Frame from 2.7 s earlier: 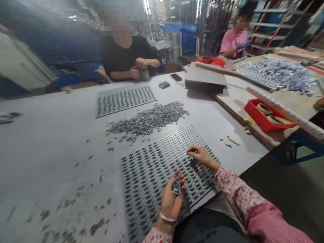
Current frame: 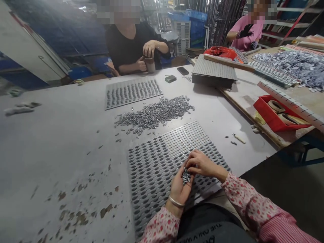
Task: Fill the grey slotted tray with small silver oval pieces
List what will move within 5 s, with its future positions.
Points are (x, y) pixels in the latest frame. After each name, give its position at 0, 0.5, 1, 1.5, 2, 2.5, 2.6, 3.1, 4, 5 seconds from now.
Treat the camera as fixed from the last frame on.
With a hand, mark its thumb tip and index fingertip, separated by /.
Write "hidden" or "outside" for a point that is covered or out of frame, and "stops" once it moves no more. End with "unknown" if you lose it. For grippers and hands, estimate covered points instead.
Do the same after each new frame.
handful of small silver oval pieces: (186, 176) (182, 175) (179, 174) (184, 179) (187, 181) (186, 179) (186, 180) (188, 178) (187, 173) (187, 176)
right hand: (188, 170)/(186, 169) (178, 166)/(179, 164) (185, 160)/(185, 160) (195, 146)/(195, 147) (193, 152)/(193, 152) (199, 144)/(199, 144) (200, 143)/(200, 142) (199, 143)/(200, 144) (191, 165)/(191, 166) (202, 143)/(200, 143)

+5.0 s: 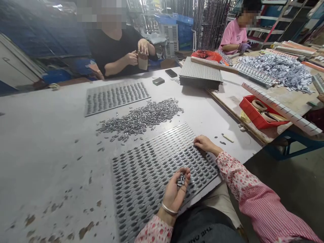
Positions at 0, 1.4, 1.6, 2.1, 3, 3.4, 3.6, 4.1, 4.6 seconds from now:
right hand: (196, 144)/(194, 144) (195, 147)/(195, 148) (200, 141)/(199, 141) (201, 141)/(199, 142) (177, 155)/(176, 155) (179, 154)/(177, 156) (178, 153)/(176, 155) (180, 152)/(182, 155) (180, 151)/(183, 151)

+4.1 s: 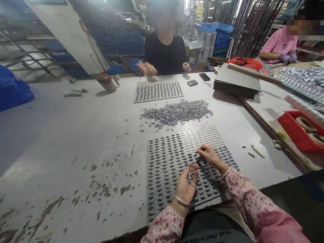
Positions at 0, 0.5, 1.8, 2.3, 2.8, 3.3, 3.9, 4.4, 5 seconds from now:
right hand: (196, 153)/(196, 156) (195, 152)/(197, 153) (200, 151)/(199, 152) (195, 156)/(195, 156) (194, 160)/(193, 160) (204, 148)/(204, 149) (199, 158)/(198, 156) (208, 147)/(206, 148) (204, 151)/(204, 152)

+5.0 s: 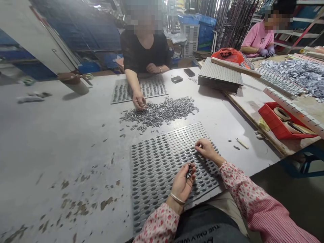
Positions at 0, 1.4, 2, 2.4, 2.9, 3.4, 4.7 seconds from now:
right hand: (195, 147)/(196, 148) (193, 160)/(192, 159) (204, 142)/(203, 142) (202, 142)/(202, 142) (199, 143)/(199, 144) (194, 161)/(193, 159) (206, 140)/(206, 140)

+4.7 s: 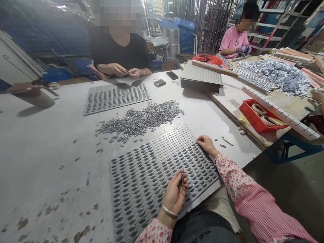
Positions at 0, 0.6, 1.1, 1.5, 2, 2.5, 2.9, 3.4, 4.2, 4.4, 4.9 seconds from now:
handful of small silver oval pieces: (181, 180) (181, 182) (180, 177) (179, 177) (180, 178) (175, 177) (178, 179) stops
left hand: (181, 175)/(182, 171) (182, 172)/(182, 170) (180, 169)/(178, 168) (177, 171)/(177, 167) (179, 172)/(179, 169) (174, 169)/(175, 165) (177, 173)/(177, 169) (174, 170)/(175, 166) (176, 172)/(176, 169) (176, 173)/(177, 171) (175, 168)/(176, 170)
right hand: (198, 141)/(197, 141) (185, 148)/(185, 148) (181, 159)/(181, 160) (177, 151)/(176, 152) (176, 154)/(176, 155) (176, 162)/(175, 162) (177, 151)/(175, 152) (174, 154)/(174, 155) (181, 151)/(183, 152) (179, 152)/(182, 153) (177, 158)/(176, 159)

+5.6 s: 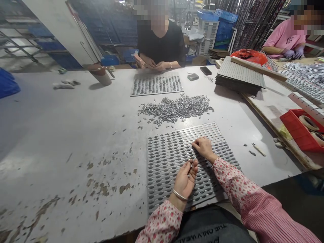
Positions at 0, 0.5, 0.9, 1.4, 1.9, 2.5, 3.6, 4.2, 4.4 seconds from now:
left hand: (190, 164)/(191, 161) (191, 162)/(191, 156) (187, 164)/(188, 161) (191, 166)/(191, 161) (193, 164)/(189, 158) (189, 162)/(187, 158) (185, 163)/(183, 160) (171, 149)/(171, 146) (165, 138)/(163, 134)
right hand: (193, 143)/(195, 145) (191, 164)/(190, 162) (201, 144)/(202, 145) (198, 145)/(201, 145) (193, 166)/(192, 164) (200, 142)/(200, 143) (194, 142)/(195, 142) (208, 132)/(207, 133) (216, 133)/(215, 135)

